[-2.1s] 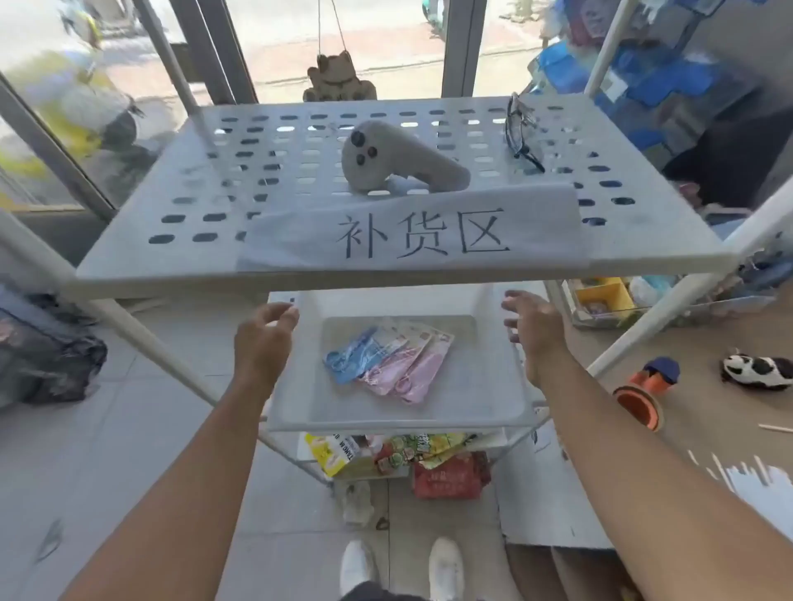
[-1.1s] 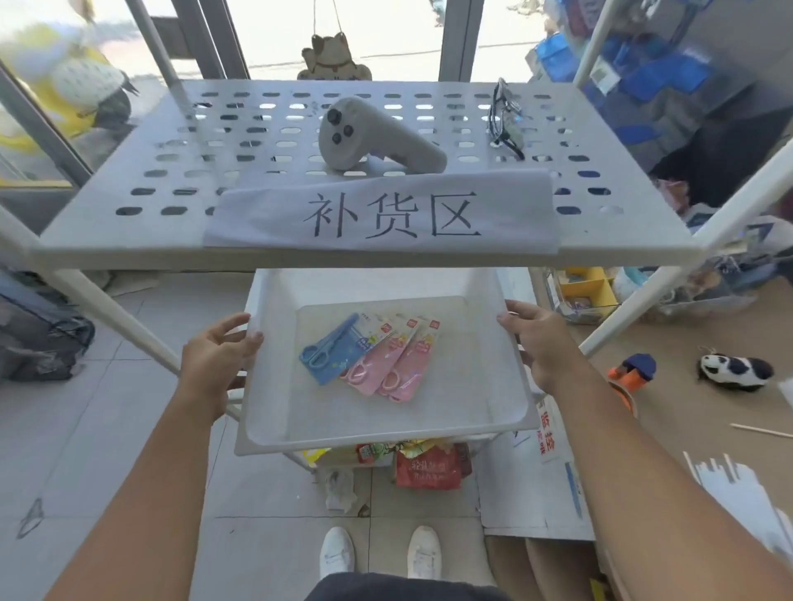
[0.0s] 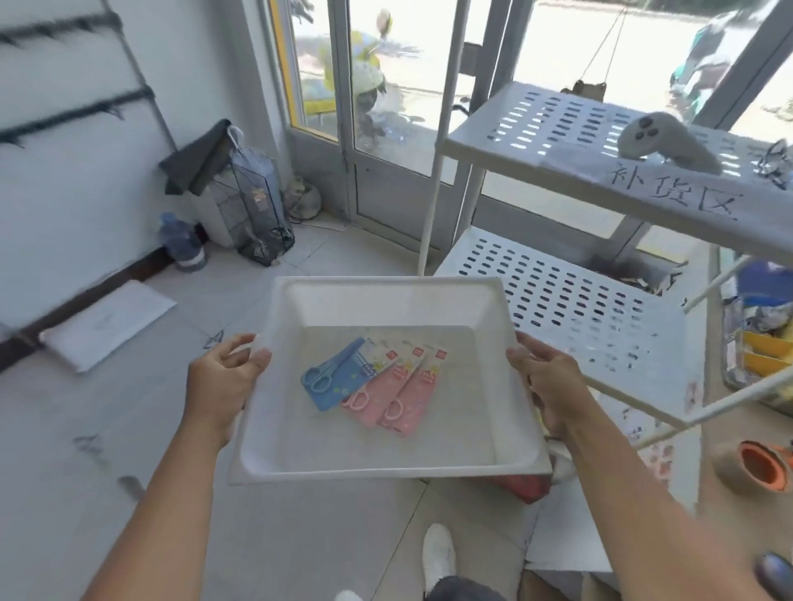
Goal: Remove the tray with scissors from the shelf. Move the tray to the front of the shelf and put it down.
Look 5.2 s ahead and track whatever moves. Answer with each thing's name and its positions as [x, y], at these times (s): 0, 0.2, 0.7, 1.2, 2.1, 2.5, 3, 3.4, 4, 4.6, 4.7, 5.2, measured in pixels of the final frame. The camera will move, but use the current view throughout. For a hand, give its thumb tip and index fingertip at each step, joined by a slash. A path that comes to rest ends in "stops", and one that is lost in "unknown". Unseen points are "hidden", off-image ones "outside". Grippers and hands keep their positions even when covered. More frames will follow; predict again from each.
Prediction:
white plastic tray: [390, 379] [320, 401] [118, 523] outside outside outside outside outside outside outside outside outside
left hand: [268, 350]/[258, 333] [179, 401]/[162, 384] outside outside unknown
right hand: [509, 351]/[508, 331] [433, 347]/[431, 325] [232, 372]/[218, 360] outside outside outside outside outside outside outside outside outside

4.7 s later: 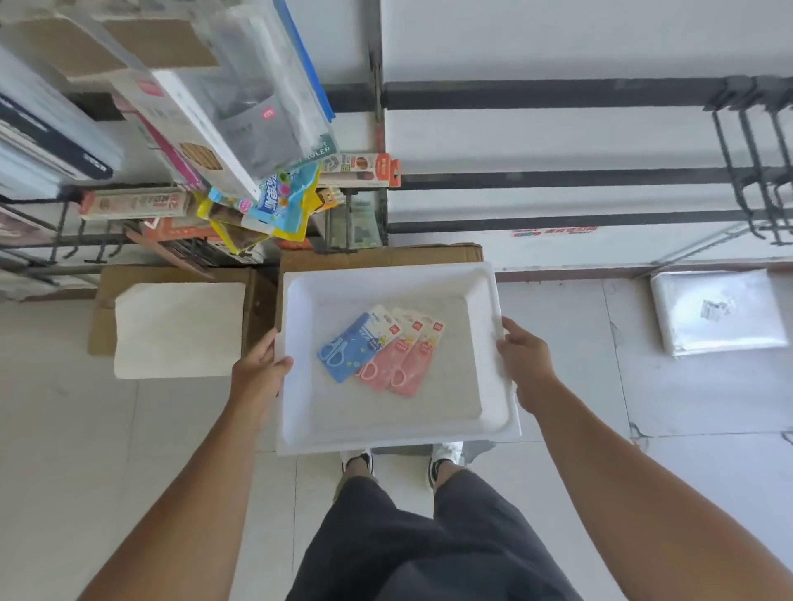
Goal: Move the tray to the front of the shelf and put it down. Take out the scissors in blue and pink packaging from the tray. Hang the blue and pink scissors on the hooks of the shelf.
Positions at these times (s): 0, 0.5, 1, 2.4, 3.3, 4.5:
white plastic tray: [394, 357] [386, 329] stops
blue scissors pack: [357, 344] [357, 344] [357, 344] [365, 351] [336, 319] outside
pink scissors pack: [418, 357] [418, 357] [418, 357] [404, 331] [393, 317] hidden
left hand: [290, 360]/[272, 332] [290, 339]/[282, 307] [315, 322]/[310, 307] [357, 338]/[350, 333] [326, 315]/[322, 306] unknown
right hand: [504, 350]/[496, 320] [492, 339]/[487, 307] [440, 332]/[440, 310] [403, 329]/[390, 330] [406, 329]/[399, 313] unknown

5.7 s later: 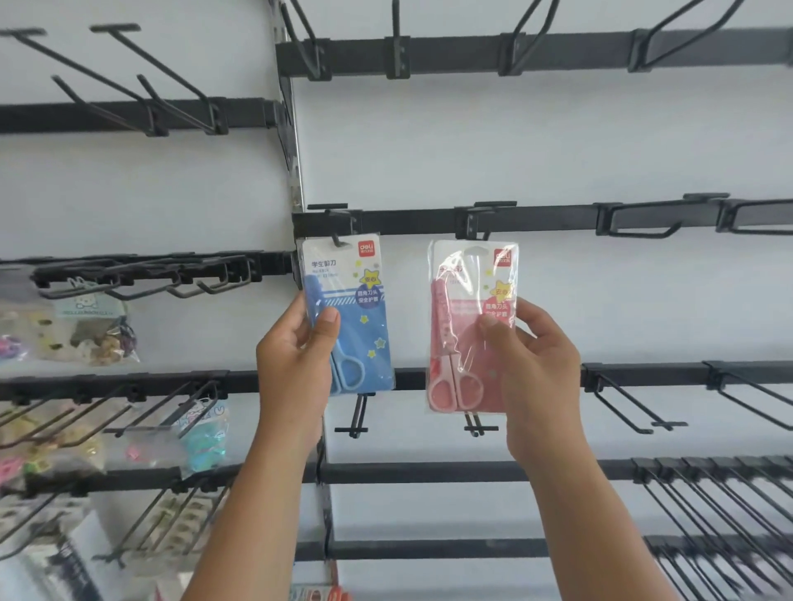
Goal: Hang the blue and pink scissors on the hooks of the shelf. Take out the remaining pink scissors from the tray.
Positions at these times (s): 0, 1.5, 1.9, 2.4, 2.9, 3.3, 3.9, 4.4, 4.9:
pink scissors pack: [472, 326] [499, 300] [488, 303] stops
left hand: [333, 309]/[328, 279] [337, 331]/[321, 308] [359, 413]/[346, 383] [340, 589]/[323, 557] outside outside outside outside outside
right hand: [485, 320]/[487, 301] [523, 322]/[533, 296] [515, 411]/[521, 369] [415, 574]/[422, 520] outside outside outside outside outside

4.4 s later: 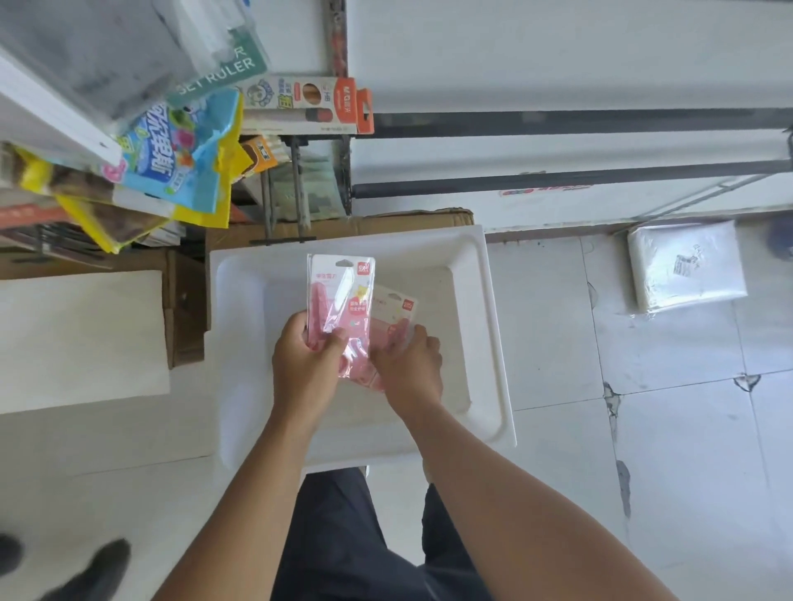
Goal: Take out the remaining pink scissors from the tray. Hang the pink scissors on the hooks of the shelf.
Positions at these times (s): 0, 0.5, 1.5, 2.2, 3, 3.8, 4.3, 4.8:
pink scissors pack: [339, 315] [309, 320] [321, 280] hidden hidden hidden hidden hidden
pink scissors pack: [385, 335] [366, 327] [455, 273] hidden hidden hidden hidden hidden
left hand: [339, 332]/[336, 321] [313, 334]/[301, 319] [332, 314]/[319, 277] unknown
right hand: [376, 346]/[407, 334] [366, 351]/[396, 333] [470, 287]/[447, 303] unknown

